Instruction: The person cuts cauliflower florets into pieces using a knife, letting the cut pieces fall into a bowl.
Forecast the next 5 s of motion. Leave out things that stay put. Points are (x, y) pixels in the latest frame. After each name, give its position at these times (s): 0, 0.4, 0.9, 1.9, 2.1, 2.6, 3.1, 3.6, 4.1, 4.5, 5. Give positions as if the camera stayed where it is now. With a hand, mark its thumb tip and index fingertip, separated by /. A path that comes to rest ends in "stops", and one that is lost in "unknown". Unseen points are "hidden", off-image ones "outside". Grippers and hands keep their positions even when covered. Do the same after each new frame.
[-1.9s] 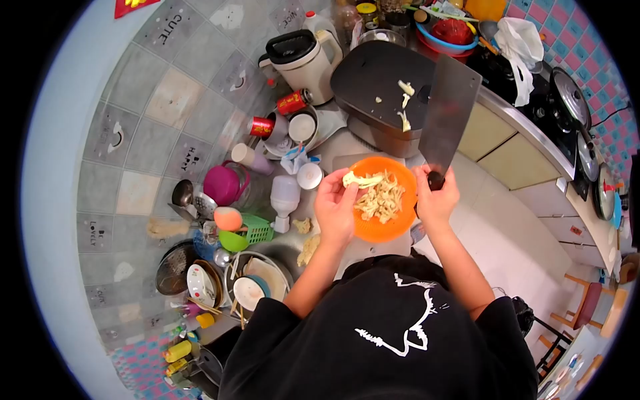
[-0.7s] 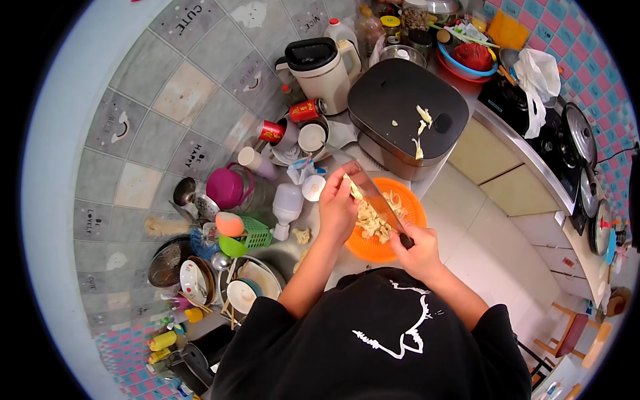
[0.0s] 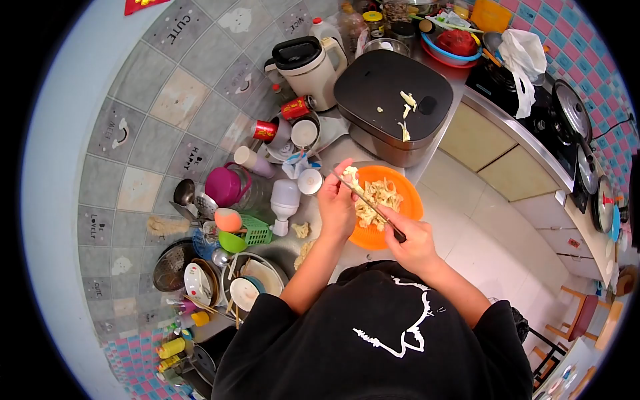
steel cleaver with dark handle: (365, 201) (366, 198) (351, 198) (359, 209) (359, 209) (380, 188) (335, 212) (368, 199) (397, 179) (403, 149) (376, 116)
slender cauliflower floret: (352, 180) (355, 186) (356, 190) (352, 203) (349, 201) hidden hidden hidden hidden hidden hidden
branched cauliflower floret: (301, 230) (301, 230) (301, 230) (301, 230) (301, 230) (301, 230) (304, 229) (318, 214) (347, 187) (369, 163) (402, 106)
left hand: (350, 176)/(350, 161) (354, 184)/(351, 169) (357, 189)/(354, 173) (343, 194)/(350, 187) (344, 197)/(351, 190) (336, 209)/(339, 205) (304, 235)/(298, 221) (326, 223)/(317, 205) (349, 199)/(343, 177) (350, 154)/(371, 146) (374, 104)/(390, 97)
right hand: (388, 230)/(384, 207) (389, 233)/(386, 212) (387, 241)/(386, 216) (375, 236)/(372, 216) (375, 234)/(372, 216) (395, 229)/(396, 216) (364, 244)/(361, 231) (389, 240)/(389, 229) (408, 230)/(411, 215) (420, 201)/(421, 182) (424, 151)/(423, 125)

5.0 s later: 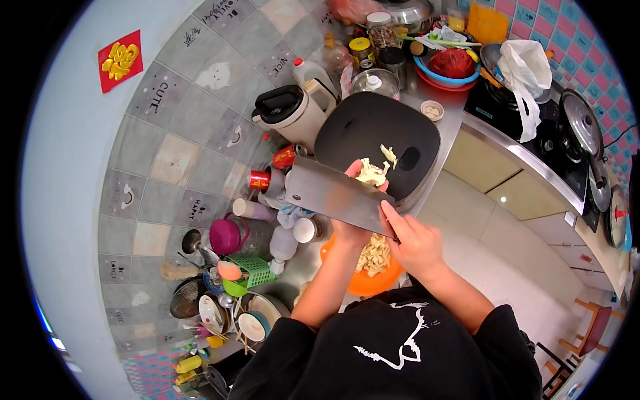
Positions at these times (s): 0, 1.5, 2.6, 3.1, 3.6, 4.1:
steel cleaver with dark handle: (338, 197) (346, 195) (349, 174) (372, 145) (375, 172) (355, 235)
branched cauliflower floret: (372, 174) (360, 171) (375, 173) (356, 183) (339, 223) (323, 280)
left hand: (337, 182)/(359, 165) (345, 182)/(350, 168) (364, 181)/(367, 172) (340, 188)/(345, 175) (326, 222)/(337, 211) (321, 271)/(321, 250)
right hand: (391, 227)/(386, 205) (397, 215)/(390, 192) (394, 208)/(389, 184) (404, 188)/(398, 173) (397, 227)/(397, 220) (369, 285)/(371, 279)

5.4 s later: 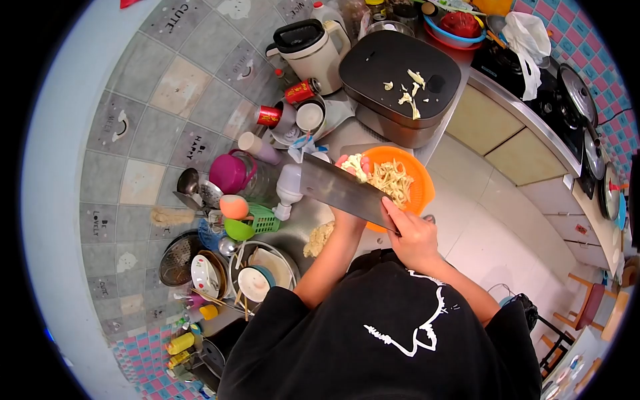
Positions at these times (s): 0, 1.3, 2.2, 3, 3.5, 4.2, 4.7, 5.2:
steel cleaver with dark handle: (346, 192) (358, 206) (372, 197) (431, 124) (439, 117) (423, 33) (426, 40) (358, 171)
branched cauliflower floret: (354, 167) (348, 166) (346, 164) (389, 187) (395, 180) (370, 140) (367, 148) (372, 158)
left hand: (354, 171)/(348, 158) (336, 172)/(342, 150) (336, 177)/(339, 160) (394, 194)/(380, 185) (392, 176)/(387, 169) (365, 137)/(361, 135) (362, 145)/(358, 140) (367, 157)/(366, 149)
right hand: (389, 218)/(388, 201) (402, 219)/(401, 206) (405, 224)/(407, 210) (405, 194)/(414, 179) (409, 180)/(418, 171) (421, 81)/(429, 68) (424, 94)/(430, 71) (403, 200)/(400, 182)

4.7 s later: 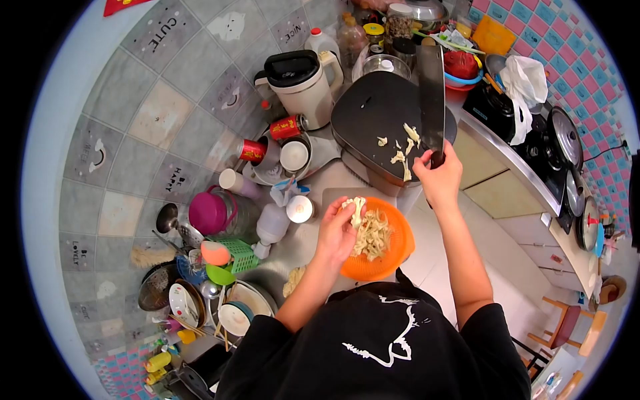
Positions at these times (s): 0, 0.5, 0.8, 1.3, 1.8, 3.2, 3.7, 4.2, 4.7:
steel cleaver with dark handle: (432, 100) (346, 239) (358, 256) (357, 260) (360, 260) (328, 263) (332, 259) (361, 254) (355, 247)
branched cauliflower floret: (355, 210) (359, 220) (363, 229) (367, 241) (366, 246) (340, 238) (340, 238) (347, 245) (344, 246)
left hand: (350, 207)/(346, 200) (355, 220)/(353, 208) (361, 232)/(360, 217) (367, 244)/(360, 229) (362, 248)/(358, 235) (335, 234)/(330, 217) (338, 234)/(330, 215) (340, 232)/(338, 218) (329, 230)/(342, 230)
right hand: (420, 161)/(430, 136) (387, 268)/(386, 254) (394, 280)/(396, 268) (393, 295)/(395, 278) (391, 294)/(392, 275) (372, 289)/(370, 276) (373, 286)/(371, 273) (382, 285)/(378, 270) (376, 288)/(375, 283)

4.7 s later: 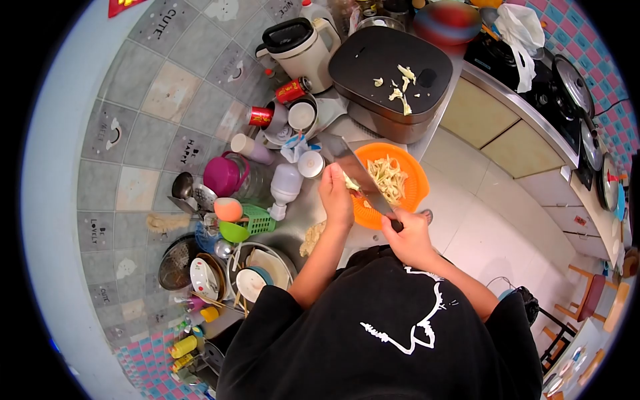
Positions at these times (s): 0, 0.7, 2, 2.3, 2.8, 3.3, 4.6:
steel cleaver with dark handle: (359, 177) (336, 186) (365, 178) (392, 166) (365, 191) (364, 195) (405, 112)
large cauliflower chunk: (313, 238) (313, 238) (313, 238) (313, 238) (320, 240) (307, 235) (317, 200)
left hand: (332, 165)/(347, 166) (336, 171)/(353, 169) (360, 189)/(360, 175) (358, 194)/(349, 173) (329, 253)/(314, 229) (303, 233)/(303, 226) (305, 196)/(306, 187)
right hand: (385, 220)/(384, 216) (379, 226)/(375, 201) (396, 208)/(390, 191) (410, 202)/(406, 189) (388, 227)/(388, 219) (386, 233)/(386, 223) (391, 169)/(398, 164)

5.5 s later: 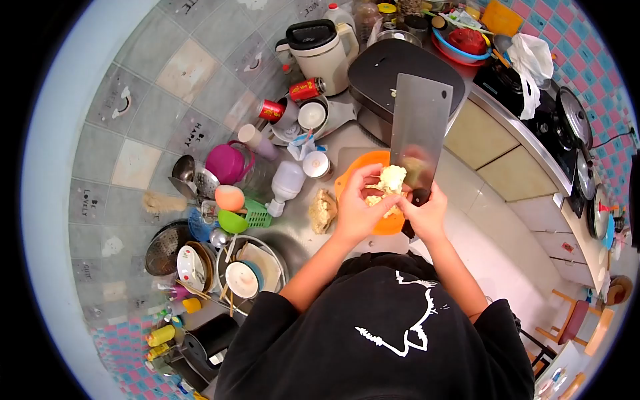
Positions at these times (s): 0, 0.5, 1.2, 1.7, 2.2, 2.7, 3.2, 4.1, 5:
steel cleaver with dark handle: (419, 132) (413, 157) (352, 198) (346, 183) (347, 185) (353, 176) (374, 173) (345, 183) (347, 177)
round-headed cauliflower floret: (392, 182) (378, 182) (363, 174) (362, 181) (365, 187) (366, 195) (358, 186) (360, 176) (367, 182)
left hand: (392, 192)/(382, 168) (370, 172)/(385, 159) (349, 162)/(362, 161) (346, 170)/(361, 172) (354, 181)/(362, 180) (357, 187)/(364, 186) (342, 175)/(359, 173) (346, 168)/(355, 164) (365, 176)/(359, 167)
right hand: (396, 194)/(408, 178) (424, 208)/(429, 189) (391, 232)/(391, 208) (382, 226)/(381, 199) (385, 224)/(382, 198) (385, 219)/(385, 197) (401, 215)/(400, 193) (385, 230)/(382, 199) (381, 219)/(381, 193)

